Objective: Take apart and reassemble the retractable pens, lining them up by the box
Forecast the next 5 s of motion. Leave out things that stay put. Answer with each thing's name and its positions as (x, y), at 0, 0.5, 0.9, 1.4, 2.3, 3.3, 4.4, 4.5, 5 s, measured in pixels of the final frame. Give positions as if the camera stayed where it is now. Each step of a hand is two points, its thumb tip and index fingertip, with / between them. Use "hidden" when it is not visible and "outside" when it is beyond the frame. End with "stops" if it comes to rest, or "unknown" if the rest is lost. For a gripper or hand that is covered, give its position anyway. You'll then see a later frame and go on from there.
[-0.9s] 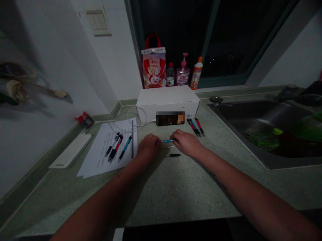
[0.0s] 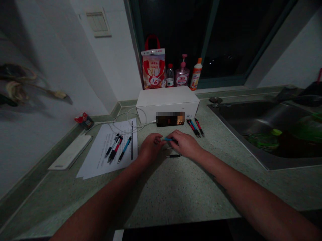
blue retractable pen: (170, 140) (182, 128) (179, 131) (168, 138) hidden (170, 141) (169, 143) (169, 142) (169, 140)
black pen grip section: (174, 156) (174, 156) (174, 156) (174, 156) (157, 136) (158, 141) (160, 145) (160, 144) (159, 140)
thin white ink refill: (170, 148) (173, 146) (168, 133) (163, 137) (168, 134) hidden hidden hidden hidden
left hand: (162, 142)/(162, 138) (162, 146)/(164, 148) (158, 138)/(163, 137) (160, 140)/(163, 134) (157, 138)/(160, 134) (160, 142)/(164, 141) (162, 144)/(166, 145) (162, 144)/(166, 146) (161, 141)/(161, 138)
right hand: (170, 142)/(169, 139) (180, 131)/(179, 128) (179, 133)/(176, 129) (173, 140)/(165, 136) (177, 136)/(171, 134) (170, 142)/(166, 141) (168, 145)/(167, 142) (168, 145)/(167, 144) (168, 143)/(168, 141)

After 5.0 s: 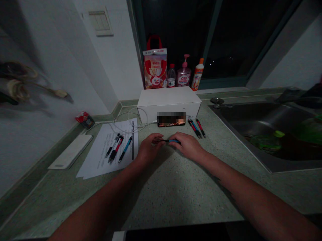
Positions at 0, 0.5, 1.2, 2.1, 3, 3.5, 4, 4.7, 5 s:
blue retractable pen: (170, 141) (170, 140) (170, 141) (173, 137) (173, 137) (173, 135) (203, 119) (197, 124) (196, 123)
black pen grip section: (160, 141) (161, 140) (161, 141) (168, 143) (171, 145) (170, 144) hidden hidden hidden
left hand: (163, 141)/(163, 139) (162, 140)/(162, 140) (163, 142)/(163, 141) (166, 148)/(165, 148) (170, 153)/(169, 153) (170, 153)/(170, 153) (168, 150)/(170, 144) stops
right hand: (170, 143)/(169, 142) (170, 142)/(170, 142) (170, 143)/(169, 142) (175, 131)/(178, 126) (169, 138)/(172, 129) (169, 139)/(171, 124) (203, 123)/(204, 115) (194, 129)/(199, 126) (191, 127)/(196, 125)

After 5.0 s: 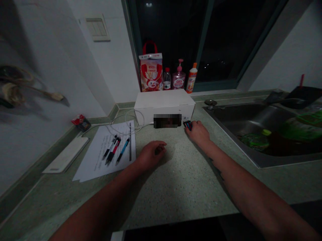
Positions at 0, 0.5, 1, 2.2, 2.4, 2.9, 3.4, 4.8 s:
blue retractable pen: (123, 151) (137, 146) (150, 143) (165, 142) (164, 144) (166, 143) (169, 141) (167, 138)
black pen grip section: hidden hidden hidden (156, 144) (157, 145) (157, 145) (159, 145) (164, 160)
left hand: (163, 151)/(166, 146) (130, 140)/(126, 140) (147, 146)/(147, 144) (158, 145)/(162, 144) (159, 145)/(162, 144) (159, 145)/(162, 146) (158, 143)/(160, 150) (163, 143)/(165, 142)
right hand: (186, 128)/(191, 126) (186, 125)/(190, 125) (166, 142)/(163, 137) (168, 142)/(166, 142) (166, 145)/(163, 145) (166, 145)/(164, 144) (169, 142)/(167, 142) (165, 143)/(161, 141)

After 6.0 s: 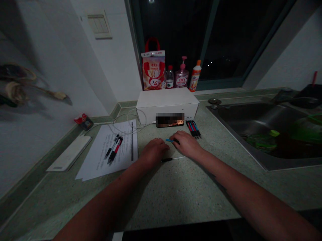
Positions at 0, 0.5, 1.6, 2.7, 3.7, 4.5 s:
black pen grip section: (167, 160) (167, 160) (159, 144) hidden (167, 141) (169, 142)
thin white ink refill: (178, 158) (178, 158) (167, 142) (167, 150) stops
left hand: (165, 149)/(169, 149) (168, 152)/(168, 150) (159, 145)/(162, 143) (160, 147)/(161, 147) (161, 142)/(163, 144) (162, 144)/(164, 144)
right hand: (173, 141)/(170, 141) (172, 142)/(170, 141) (172, 140)/(171, 141) (173, 149)/(172, 149) (170, 140)/(170, 143) (168, 144)/(167, 140)

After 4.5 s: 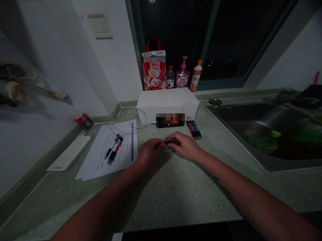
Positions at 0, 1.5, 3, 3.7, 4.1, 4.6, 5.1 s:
black pen grip section: (170, 142) (171, 154) (169, 141) (169, 142) (169, 141) (176, 159) (176, 159)
left hand: (162, 144)/(165, 144) (154, 147)/(158, 145) (162, 143)/(164, 142) (162, 143)/(163, 142) (162, 143)/(164, 142) (170, 159)/(173, 159) (159, 147)/(162, 148)
right hand: (169, 145)/(167, 140) (169, 158)/(169, 154) (169, 143)/(168, 140) (169, 144)/(168, 140) (170, 143)/(169, 143) (171, 145)/(171, 146) (174, 149)/(173, 149)

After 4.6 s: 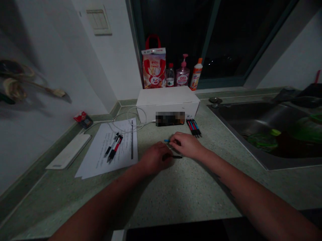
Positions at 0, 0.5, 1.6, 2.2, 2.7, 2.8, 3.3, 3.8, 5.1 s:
blue retractable pen: (168, 141) (168, 141) (171, 139) (169, 142) (174, 135) (175, 134) (179, 133) (175, 135) hidden
black pen grip section: (176, 157) (176, 158) (176, 158) (176, 158) (176, 158) (176, 158) (176, 158) (176, 158) (158, 136)
thin white ink refill: (168, 148) (167, 148) (171, 148) (171, 148) (171, 148) (172, 148) (169, 135) (167, 137) (169, 133)
left hand: (170, 158)/(173, 158) (159, 146)/(162, 147) (163, 145)/(165, 146) (161, 142)/(163, 145) (165, 147)/(165, 143) (165, 150)/(165, 149) (160, 139)/(164, 139) (160, 139)/(163, 139) (158, 138)/(162, 134)
right hand: (171, 144)/(171, 144) (174, 147)/(173, 148) (174, 140)/(172, 137) (173, 142)/(171, 142) (174, 138)/(172, 135) (175, 137)/(174, 134) (179, 134)/(178, 133) (176, 137)/(173, 135) (177, 136)/(170, 133)

